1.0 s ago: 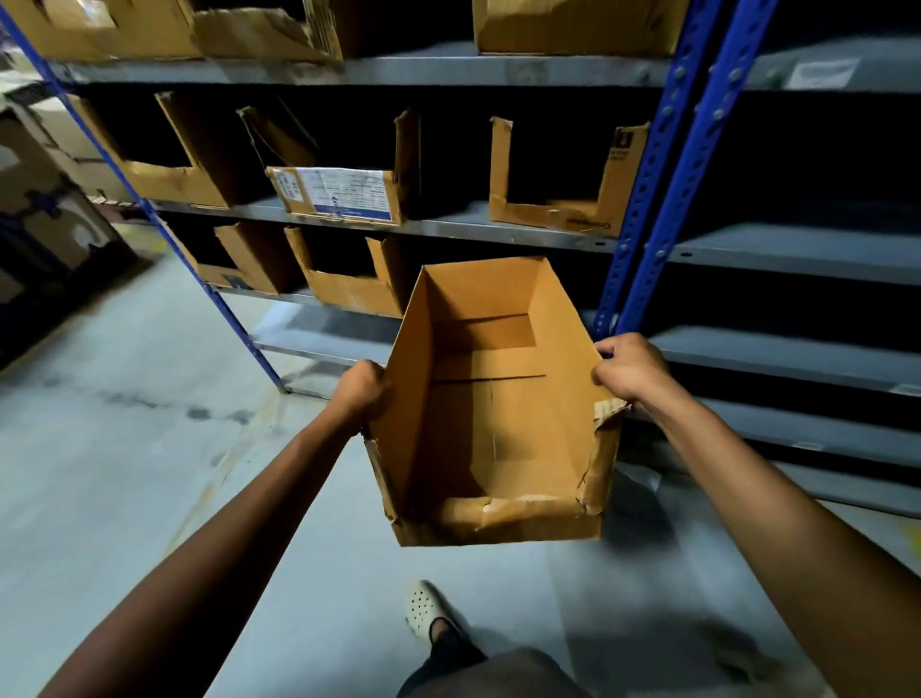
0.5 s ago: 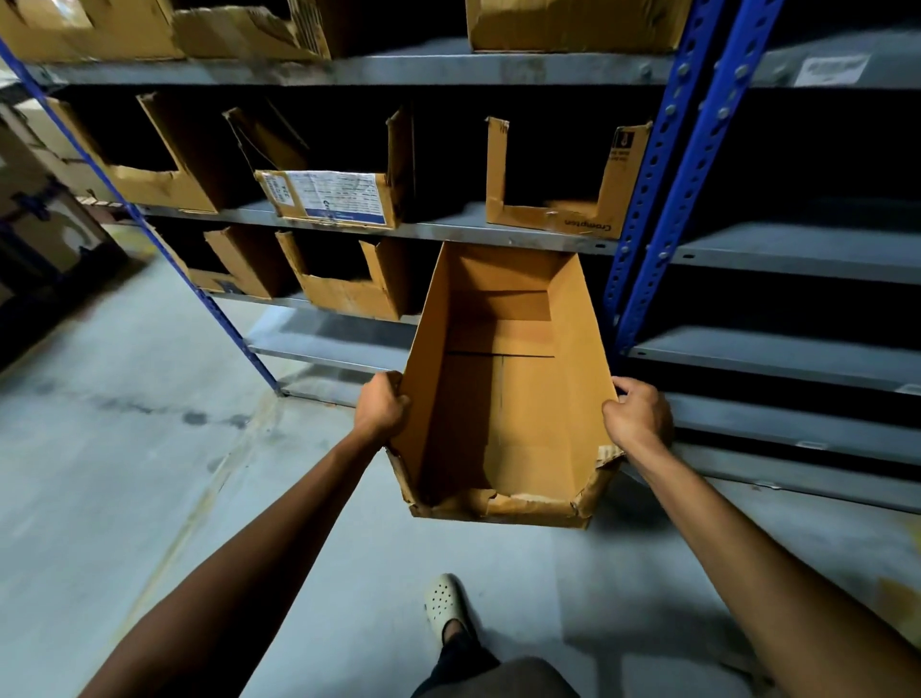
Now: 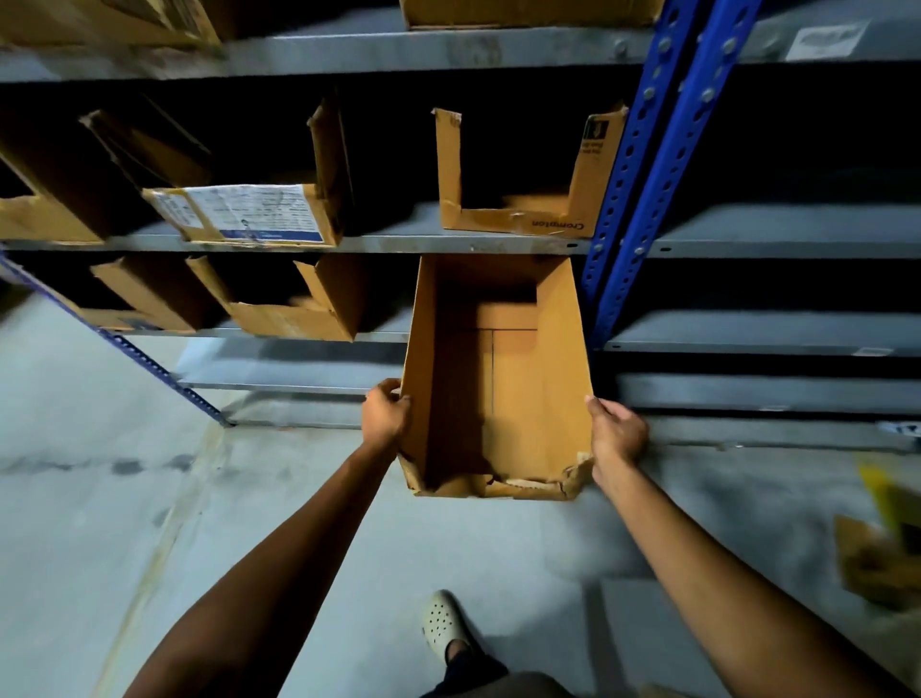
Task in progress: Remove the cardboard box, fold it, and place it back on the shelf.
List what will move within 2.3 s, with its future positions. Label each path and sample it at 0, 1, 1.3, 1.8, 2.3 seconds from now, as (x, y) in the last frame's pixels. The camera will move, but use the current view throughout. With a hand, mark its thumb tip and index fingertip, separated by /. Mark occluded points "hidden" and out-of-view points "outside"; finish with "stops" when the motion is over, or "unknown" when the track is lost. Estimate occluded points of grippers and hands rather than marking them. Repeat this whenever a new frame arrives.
open-front brown cardboard box: (497, 374) (506, 301) (509, 291) stops
left hand: (406, 399)/(403, 387) (434, 314)/(435, 307) (443, 294)/(449, 282) (439, 279)/(448, 263) (447, 273)/(455, 266)
right hand: (585, 400)/(588, 404) (571, 315)/(570, 323) (577, 290)/(573, 297) (570, 273)/(576, 279) (568, 275)/(569, 276)

